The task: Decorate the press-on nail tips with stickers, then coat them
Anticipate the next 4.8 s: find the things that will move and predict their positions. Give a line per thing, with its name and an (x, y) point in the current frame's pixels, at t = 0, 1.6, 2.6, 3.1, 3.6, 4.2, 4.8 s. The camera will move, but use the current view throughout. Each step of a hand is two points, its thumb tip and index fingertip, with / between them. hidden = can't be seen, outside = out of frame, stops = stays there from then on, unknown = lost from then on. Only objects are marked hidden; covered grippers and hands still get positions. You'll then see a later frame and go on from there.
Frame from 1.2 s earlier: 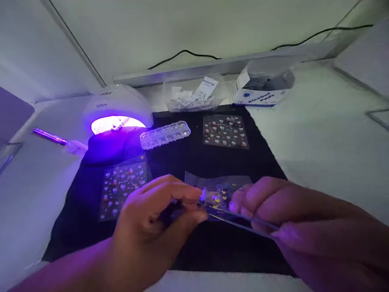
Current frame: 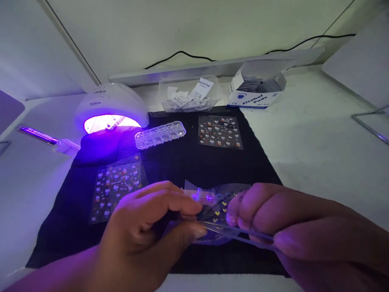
metal tweezers: (277, 243) hidden (333, 173) (292, 171) (286, 170) (284, 171) (283, 170)
clear sticker sheet with yellow hearts and outlines: (216, 208) (158, 155) (161, 151) stops
left hand: (202, 219)/(206, 220) (148, 149)/(143, 141) (210, 220)/(213, 191) (210, 208)/(213, 192) (211, 201)/(215, 201) (213, 201)/(214, 199) (210, 202)/(214, 197)

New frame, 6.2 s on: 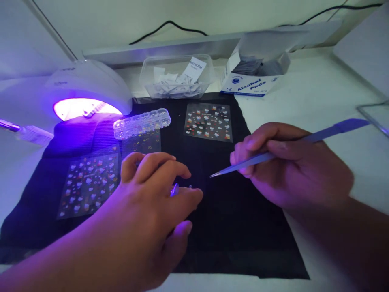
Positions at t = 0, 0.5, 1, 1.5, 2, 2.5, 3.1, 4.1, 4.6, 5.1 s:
metal tweezers: (289, 147) (299, 150) (307, 150) (310, 134) hidden hidden hidden hidden hidden hidden
clear sticker sheet with yellow hearts and outlines: (141, 141) (141, 141) (141, 141) (141, 141) (146, 141) (153, 132) (125, 135) hidden (110, 165) (90, 128)
left hand: (182, 212)/(199, 200) (142, 165)/(149, 160) (89, 135)/(90, 129) (121, 141)/(123, 124) (144, 150)/(133, 126) (143, 135)/(144, 126) (116, 157)/(120, 141) (109, 167)/(78, 110) (117, 170)/(93, 136) (95, 145)/(59, 113)
right hand: (258, 135)/(253, 147) (281, 138)/(263, 147) (304, 136)/(274, 153) (302, 116)/(279, 142) unknown

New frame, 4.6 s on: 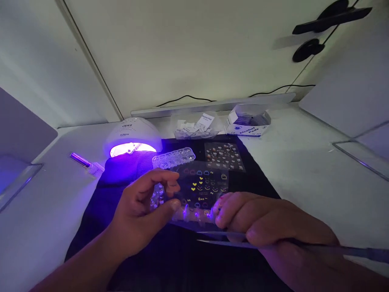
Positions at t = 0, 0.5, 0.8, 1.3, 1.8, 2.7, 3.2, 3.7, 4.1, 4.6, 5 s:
metal tweezers: (292, 245) (285, 203) (268, 188) (263, 192) (265, 194) (274, 199) (292, 209) (280, 217) (284, 217) (280, 216) (272, 211)
clear sticker sheet with yellow hearts and outlines: (201, 193) (176, 172) (167, 171) (170, 172) (170, 172) (188, 189) (195, 196) (199, 192) (202, 194) stops
left hand: (177, 199)/(179, 177) (162, 181)/(158, 164) (156, 170)/(148, 156) (162, 173)/(151, 161) (162, 176)/(152, 163) (171, 186)/(172, 169) (176, 191)/(189, 189) (189, 208)/(192, 185) (190, 213)/(194, 184) (191, 224)/(198, 194) (191, 221)/(195, 188)
right hand: (282, 257)/(250, 250) (285, 198)/(258, 203) (268, 177)/(246, 184) (264, 186)/(242, 190) (267, 187)/(244, 191) (274, 192)/(257, 200) (286, 210)/(264, 220) (263, 216)/(256, 228) (280, 217)/(259, 224) (275, 216)/(257, 216) (265, 209)/(249, 206)

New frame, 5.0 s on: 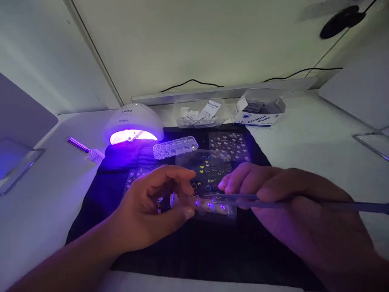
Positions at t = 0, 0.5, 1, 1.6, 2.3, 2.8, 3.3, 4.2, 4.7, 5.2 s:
metal tweezers: (292, 203) (286, 211) (283, 222) (287, 219) (297, 220) (295, 239) (290, 247) (291, 244) (296, 177) (290, 172)
clear sticker sheet with yellow hearts and outlines: (207, 182) (206, 180) (209, 183) (205, 182) (203, 183) (203, 190) (205, 192) (203, 194) (144, 157) (166, 156)
left hand: (193, 210)/(199, 176) (190, 200)/(196, 174) (194, 204)/(197, 176) (191, 195)/(199, 181) (188, 195)/(196, 185) (198, 208)/(199, 185) (193, 205)/(195, 173) (186, 197)/(186, 170) (138, 147)/(135, 136) (155, 147)/(153, 132)
right hand: (283, 200)/(263, 197) (297, 211)/(264, 206) (299, 233)/(259, 220) (290, 226)/(262, 222) (294, 224)/(265, 220) (298, 255)/(260, 242) (297, 264)/(253, 251) (286, 254)/(255, 251) (299, 168)/(275, 171) (286, 161)/(263, 164)

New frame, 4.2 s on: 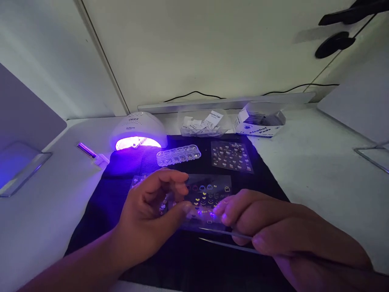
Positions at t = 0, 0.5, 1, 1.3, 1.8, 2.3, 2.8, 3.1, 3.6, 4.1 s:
metal tweezers: (289, 254) (292, 190) (287, 185) (273, 183) (270, 183) (295, 187) (310, 193) (305, 233) (292, 220) (296, 223)
clear sticker sheet with yellow hearts and outlines: (205, 203) (149, 164) (170, 164) stops
Hello Kitty sticker sheet: (139, 185) (139, 185) (139, 185) (139, 185) (139, 185) (142, 205) (138, 181) hidden (201, 216) (198, 197)
left hand: (188, 206)/(189, 179) (143, 154)/(141, 144) (159, 154)/(156, 140) (145, 178)/(147, 170) (145, 206)/(154, 169) (142, 184)/(140, 187) (128, 153)/(121, 148) (179, 190)/(177, 181) (186, 202)/(174, 158) (186, 196)/(176, 168)
right hand: (285, 264)/(255, 260) (295, 181)/(273, 184) (283, 174)/(262, 176) (275, 175)/(255, 175) (270, 174)/(254, 173) (277, 174)/(256, 178) (308, 181)/(277, 185) (311, 227)/(278, 238) (286, 211)/(261, 217) (291, 216)/(258, 217)

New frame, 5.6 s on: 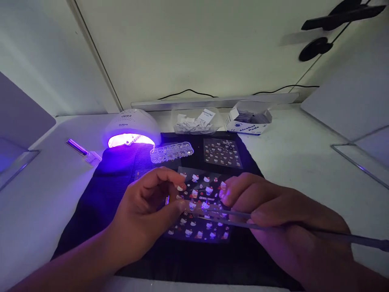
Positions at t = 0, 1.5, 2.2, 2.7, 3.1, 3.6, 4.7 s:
metal tweezers: (289, 230) (268, 220) (269, 221) (270, 220) (269, 220) (268, 217) (260, 189)
Hello Kitty sticker sheet: (201, 205) (209, 215) (211, 227) (213, 229) (214, 230) (213, 232) (143, 174)
left hand: (189, 200)/(185, 184) (196, 217)/(198, 202) (200, 225)/(201, 216) (203, 234)/(202, 226) (203, 234)/(202, 229) (202, 232)/(198, 227) (135, 151)/(134, 136)
right hand: (271, 226)/(256, 230) (262, 221)/(253, 221) (255, 219)/(251, 225) (254, 221)/(252, 227) (259, 218)/(257, 221) (257, 214)/(256, 217) (253, 180)/(240, 181)

